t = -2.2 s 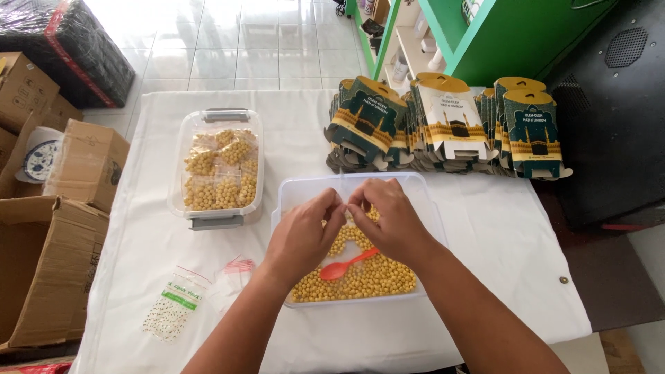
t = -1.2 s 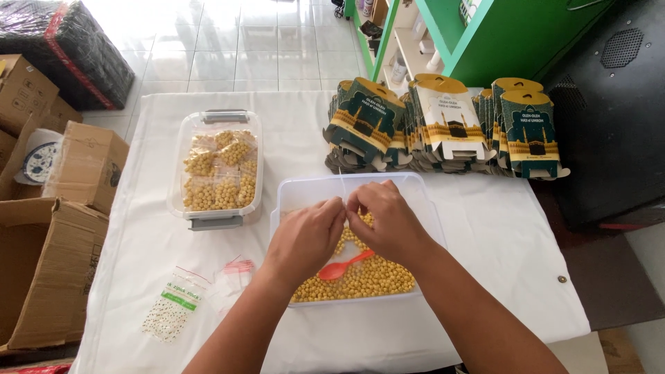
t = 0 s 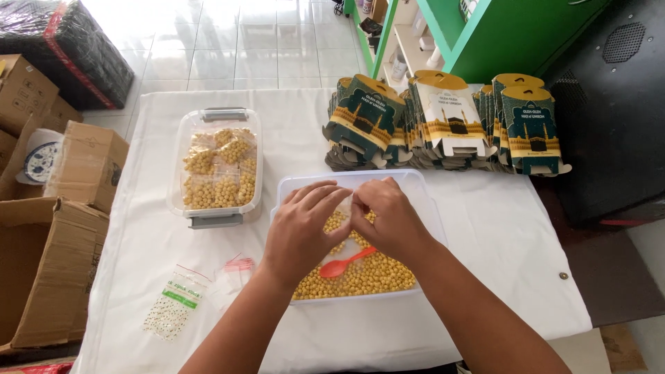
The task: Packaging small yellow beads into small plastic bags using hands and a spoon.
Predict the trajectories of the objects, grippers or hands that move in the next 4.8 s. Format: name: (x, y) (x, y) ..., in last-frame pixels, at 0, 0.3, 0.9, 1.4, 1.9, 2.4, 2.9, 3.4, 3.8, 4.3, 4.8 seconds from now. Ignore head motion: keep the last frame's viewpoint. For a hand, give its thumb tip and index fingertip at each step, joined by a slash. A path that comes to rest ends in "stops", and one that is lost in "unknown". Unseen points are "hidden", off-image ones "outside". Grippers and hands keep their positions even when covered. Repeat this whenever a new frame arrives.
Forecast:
orange plastic spoon: (344, 264) (344, 264) (344, 264) (344, 264) (344, 264) (344, 264) (344, 264) (341, 265) (323, 255) (331, 276) (381, 220)
small clear zip bag: (348, 206) (347, 209) (346, 212) (350, 212) (348, 217) (347, 217) (345, 218) (331, 204) (323, 202) (327, 207) (333, 215)
left hand: (352, 221)/(351, 192) (354, 219)/(348, 194) (352, 219)/(354, 195) (350, 222)/(357, 197) (350, 228)/(360, 202) (345, 229)/(355, 207) (352, 227)/(354, 207) (342, 215)/(332, 189) (339, 208)/(331, 188) (339, 212)/(331, 189) (344, 223)/(336, 199)
right hand: (349, 204)/(362, 216) (356, 200)/(364, 213) (349, 204)/(355, 214) (353, 204)/(360, 219) (350, 207)/(360, 223) (347, 212)/(355, 223) (345, 211)/(359, 221) (356, 259)/(350, 258) (333, 253)/(339, 249) (337, 276)/(334, 276) (391, 219)/(383, 223)

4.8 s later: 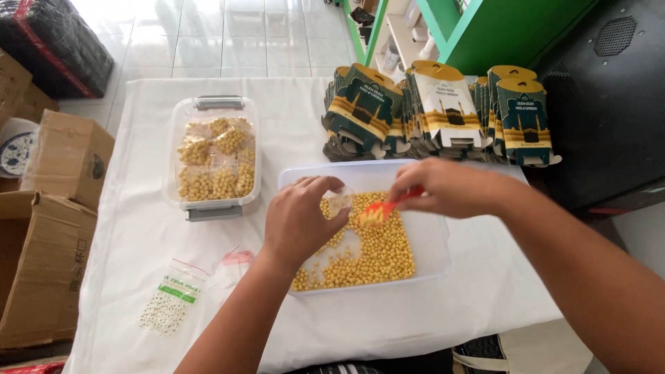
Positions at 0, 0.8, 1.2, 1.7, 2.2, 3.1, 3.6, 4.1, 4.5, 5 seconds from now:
orange plastic spoon: (387, 208) (382, 195) (364, 262) (378, 229) (375, 197) (380, 259) (372, 233) (372, 186) (369, 178) (355, 244)
left hand: (348, 211)/(340, 187) (348, 212)/(339, 186) (346, 212)/(337, 188) (349, 216)/(341, 193) (347, 224)/(344, 198) (347, 218)/(339, 195) (347, 219)/(341, 196) (348, 217)/(341, 190) (345, 211)/(335, 188) (348, 192)/(329, 180)
right hand: (397, 207)/(389, 212) (405, 183)/(406, 198) (383, 255)/(374, 262) (397, 222)/(391, 226) (395, 192)/(393, 197) (389, 244)/(388, 254) (385, 221)/(377, 229) (386, 173)/(385, 178) (398, 167)/(398, 174) (331, 236)/(346, 187)

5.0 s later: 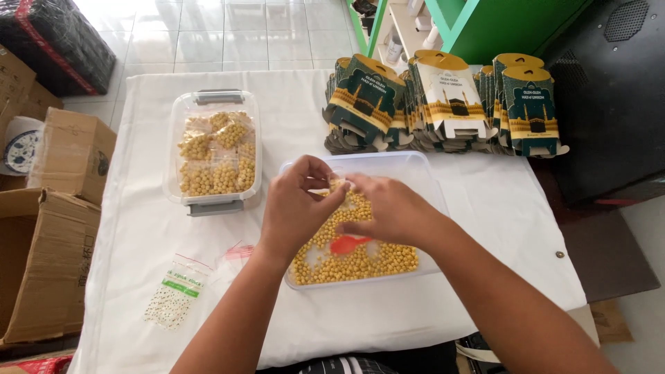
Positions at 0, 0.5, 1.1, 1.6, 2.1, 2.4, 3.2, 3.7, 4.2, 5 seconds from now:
small clear zip bag: (338, 189) (343, 188) (349, 195) (349, 198) (349, 201) (347, 197) hidden hidden hidden hidden
small clear zip bag: hidden hidden hidden hidden hidden hidden hidden (235, 285) (231, 293) (354, 223)
left hand: (347, 188)/(329, 176) (333, 178)/(334, 172) (339, 178)/(338, 181) (345, 185)/(343, 186) (346, 189)/(344, 190) (341, 181)/(336, 183) (227, 232)/(226, 228) (229, 312)/(230, 317) (222, 312)/(226, 307) (350, 215)/(358, 211)
right hand: (331, 233)/(347, 183) (347, 190)/(349, 161) (359, 177)/(360, 180) (352, 185)/(355, 186) (350, 188)/(353, 191) (351, 183)/(354, 186) (365, 243)/(368, 230) (369, 246)/(372, 235) (368, 245)/(372, 237) (361, 225)/(360, 225)

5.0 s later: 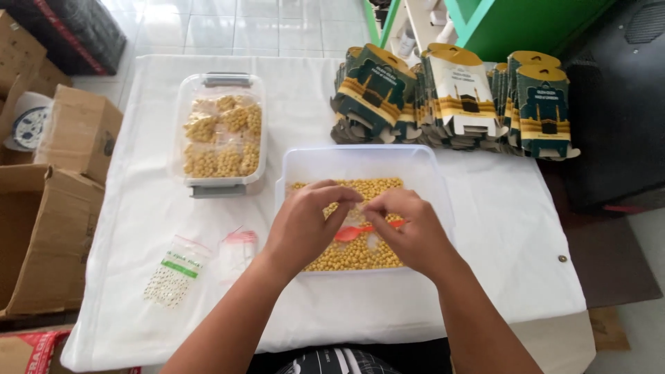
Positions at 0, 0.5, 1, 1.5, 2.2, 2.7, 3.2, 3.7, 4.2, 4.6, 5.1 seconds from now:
orange plastic spoon: (362, 230) (362, 230) (362, 230) (362, 230) (362, 230) (362, 230) (362, 230) (362, 230) (362, 230) (354, 236) (356, 251)
small clear zip bag: (355, 213) (356, 205) (361, 210) (361, 214) (360, 213) (361, 212) (364, 221) (369, 224) (357, 216) (336, 196) (336, 205)
left hand: (352, 204)/(360, 200) (365, 219)/(356, 212) (357, 219)/(357, 214) (361, 222)/(355, 225) (359, 226)/(347, 234) (356, 224)/(341, 236) (359, 235)/(348, 244) (366, 234)/(372, 216) (363, 229)/(363, 203) (346, 201)/(343, 181) (355, 208)/(349, 190)
right hand: (362, 215)/(361, 215) (358, 222)/(364, 230) (354, 221)/(350, 223) (357, 224)/(363, 234) (357, 219)/(368, 232) (363, 218)/(375, 232) (362, 217)/(364, 222) (363, 224)/(377, 230) (369, 220)/(376, 229) (378, 238)/(373, 234) (374, 242)/(372, 250)

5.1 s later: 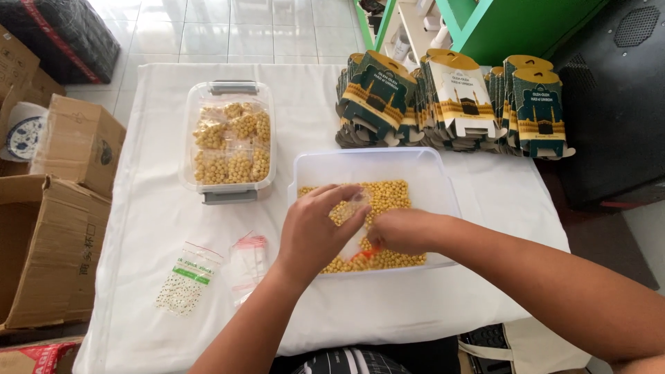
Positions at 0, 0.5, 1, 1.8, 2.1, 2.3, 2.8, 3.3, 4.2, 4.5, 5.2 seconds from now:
orange plastic spoon: (366, 252) (389, 219) (396, 199) (386, 253) (380, 246) (392, 227) (385, 201) (367, 216) (387, 214) (401, 194) (392, 186)
small clear zip bag: (349, 207) (351, 210) (357, 218) (353, 208) (352, 212) (353, 215) (354, 219) (344, 206) (349, 209) stops
left hand: (369, 210)/(363, 192) (367, 215)/(360, 193) (367, 225)/(361, 199) (364, 210)/(358, 193) (364, 216)/(356, 199) (363, 217)/(354, 200) (360, 224)/(354, 204) (354, 205)/(346, 190) (359, 213)/(350, 194) stops
right hand: (383, 243)/(381, 251) (409, 214)/(405, 217) (411, 187)/(414, 195) (402, 241)/(403, 246) (396, 237)/(393, 242) (416, 218)/(405, 222) (405, 192)/(409, 198) (389, 205)/(386, 212) (406, 210)/(401, 212) (428, 184)/(424, 190) (416, 179)/(418, 189)

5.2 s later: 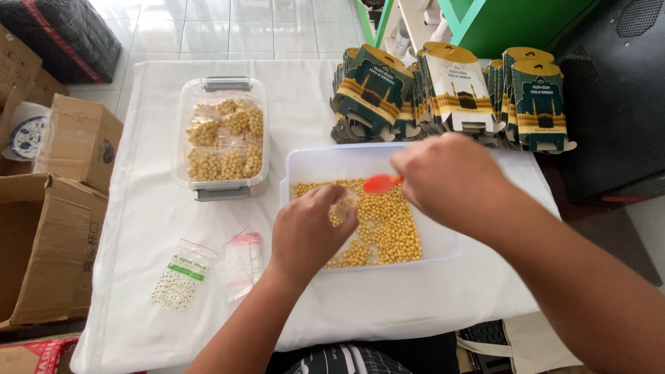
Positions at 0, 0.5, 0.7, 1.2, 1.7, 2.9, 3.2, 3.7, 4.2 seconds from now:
orange plastic spoon: (384, 183) (364, 248) stops
small clear zip bag: (343, 207) (348, 199) (351, 192) (351, 197) (353, 203) (244, 120) (221, 106) stops
left hand: (354, 211)/(344, 195) (352, 195)/(336, 189) (344, 192)/(339, 184) (340, 189)/(344, 184) (344, 191)/(346, 191) (210, 88)/(217, 94) (204, 106)/(187, 77) (242, 302)/(234, 284) (233, 298)/(232, 298)
right hand: (408, 175)/(412, 185) (338, 228)/(354, 209) (346, 211)/(352, 212) (357, 188)/(360, 190) (360, 192)/(362, 192) (355, 192)/(370, 199) (353, 197)/(369, 205) (350, 213)/(368, 216) (350, 214)/(370, 218)

